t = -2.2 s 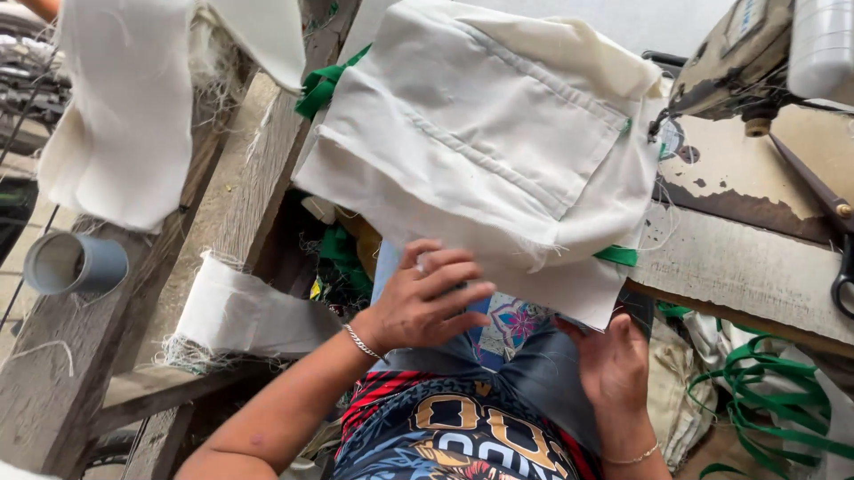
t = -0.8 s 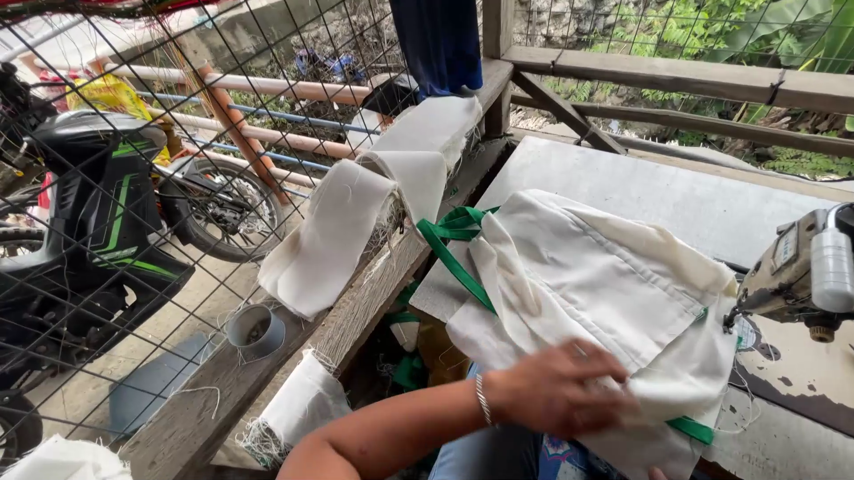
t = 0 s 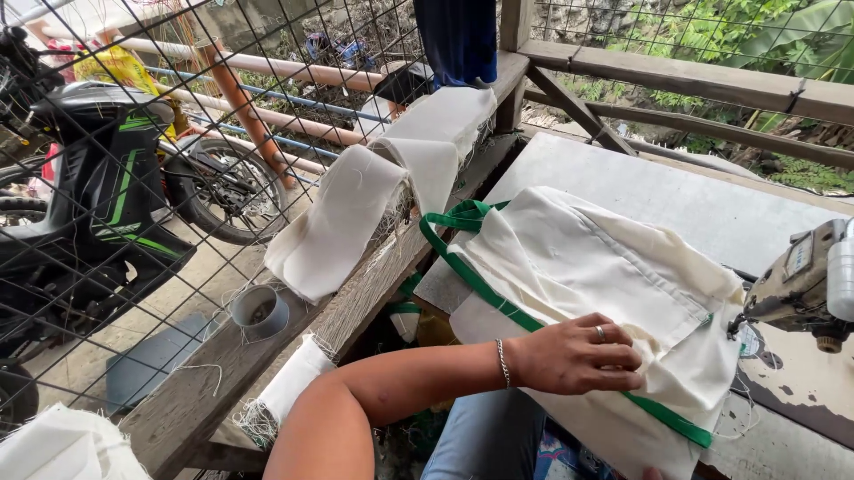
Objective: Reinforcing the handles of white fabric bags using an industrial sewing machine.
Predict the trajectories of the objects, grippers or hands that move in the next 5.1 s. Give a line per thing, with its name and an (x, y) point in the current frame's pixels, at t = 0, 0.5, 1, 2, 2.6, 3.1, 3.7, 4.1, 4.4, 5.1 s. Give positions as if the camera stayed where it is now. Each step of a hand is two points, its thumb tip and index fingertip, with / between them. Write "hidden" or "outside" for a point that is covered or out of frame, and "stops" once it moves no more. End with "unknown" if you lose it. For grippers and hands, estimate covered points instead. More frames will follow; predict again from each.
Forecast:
white fabric bag with green handles: (607, 307) (592, 317) (592, 311) (594, 319) (600, 324) (618, 314) (623, 317) (619, 315) (622, 295) (629, 291)
left hand: (624, 379)/(635, 382) (608, 406)/(607, 394) (620, 332)/(618, 336) outside (653, 477)/outside outside/(704, 472) (699, 423)/(713, 388) (678, 416)/(710, 396) (686, 393)/(719, 373) (683, 432)/(705, 422)

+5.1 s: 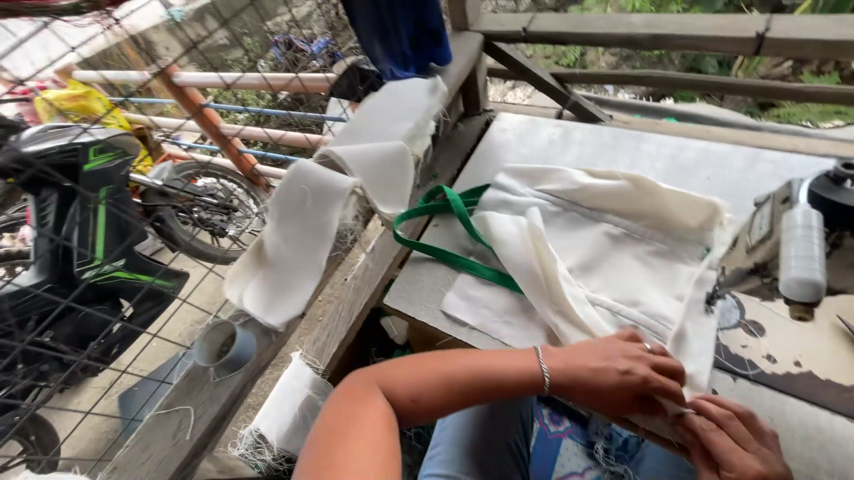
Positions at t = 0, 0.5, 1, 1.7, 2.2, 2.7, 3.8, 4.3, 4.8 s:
white fabric bag with green handles: (594, 273) (594, 275) (590, 277) (594, 279) (600, 281) (603, 263) (609, 214) stops
left hand: (656, 416)/(678, 403) (672, 421)/(660, 412) (654, 420)/(655, 424) (664, 412)/(674, 420) (668, 413)/(678, 420) (655, 429)/(681, 415) (663, 323)/(660, 328) (677, 325)/(667, 329) (692, 312)/(685, 319)
right hand: (683, 421)/(679, 415) (675, 447)/(682, 417) (673, 449)/(674, 417) (675, 452)/(686, 430) (678, 452)/(682, 422) (680, 443)/(687, 421) (693, 364)/(707, 336) (699, 361)/(705, 335) (719, 346)/(723, 343)

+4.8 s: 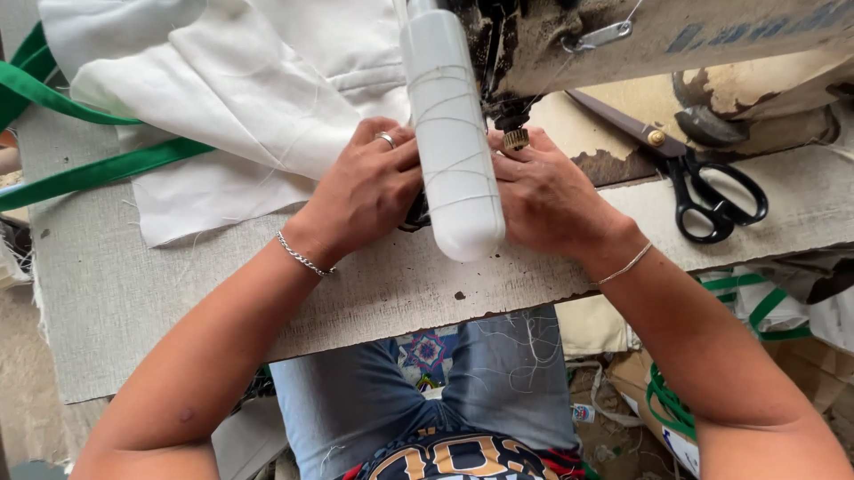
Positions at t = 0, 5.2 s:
white fabric bag with green handles: (254, 87) (364, 276)
left hand: (433, 173)/(432, 180) (377, 272)/(376, 223)
right hand: (474, 194)/(476, 186) (494, 330)/(484, 302)

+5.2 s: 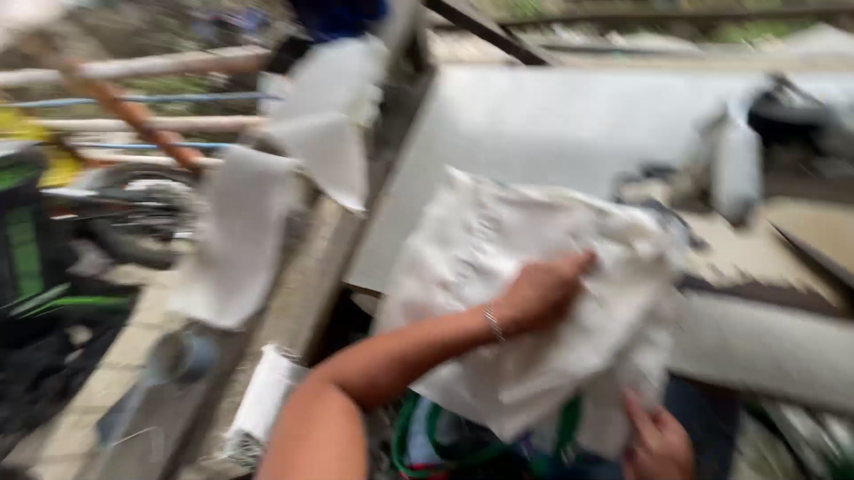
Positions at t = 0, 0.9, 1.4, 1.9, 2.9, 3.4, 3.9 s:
white fabric bag with green handles: (534, 307) (525, 307) (531, 314) (533, 318) (524, 314) (513, 312) (517, 315)
left hand: (563, 289)/(575, 258) (570, 366)/(577, 306) (618, 393)/(624, 356) (597, 360)/(561, 329) (665, 254)/(648, 211) (603, 229)/(615, 230) (627, 228)/(634, 229)
right hand: (624, 419)/(620, 389) (657, 441)/(667, 437) unknown

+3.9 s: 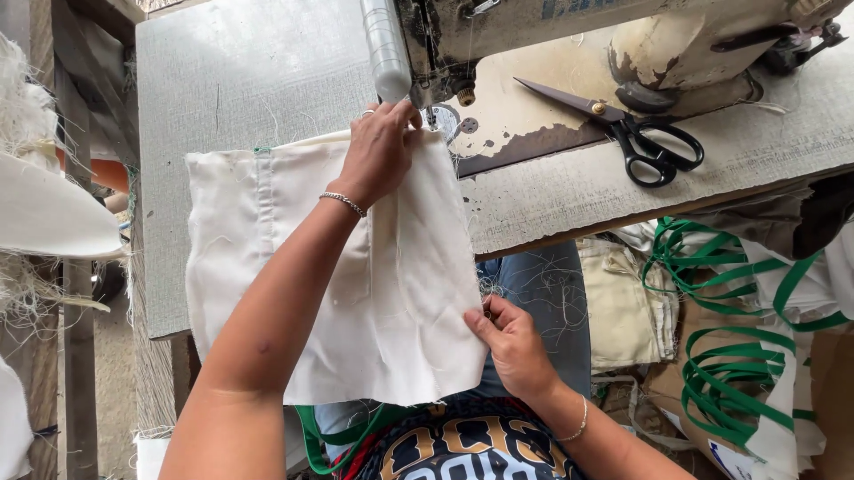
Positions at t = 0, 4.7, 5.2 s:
left hand: (406, 132)/(412, 131) (452, 358)/(472, 328) (453, 354)/(467, 326)

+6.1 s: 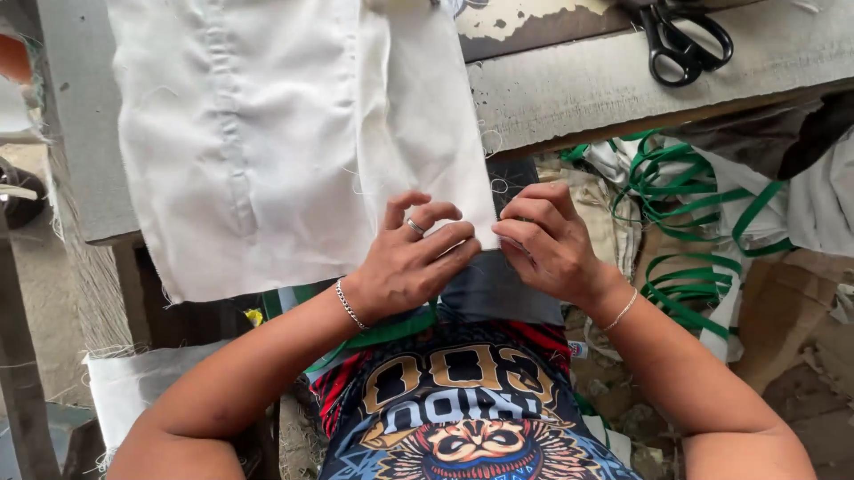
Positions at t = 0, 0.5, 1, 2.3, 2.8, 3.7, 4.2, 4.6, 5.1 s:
white fabric bag with green handles: (300, 133) (300, 122) (289, 117) (283, 7) outside outside outside (289, 1) outside
left hand: (469, 251)/(480, 246) (449, 189)/(445, 142) (395, 184)/(414, 134) (441, 102)/(449, 86) (448, 98)/(449, 87) (440, 88)/(449, 79) (436, 85)/(439, 80) (441, 112)/(450, 105) (435, 113)/(439, 110)
right hand: (495, 229)/(492, 225) (491, 241)/(487, 238) (494, 241)/(483, 239) (463, 96)/(452, 85) (459, 100)/(458, 80) (463, 86)/(462, 75) (466, 83)/(466, 72) (466, 105)/(461, 94) (469, 109)/(460, 98)

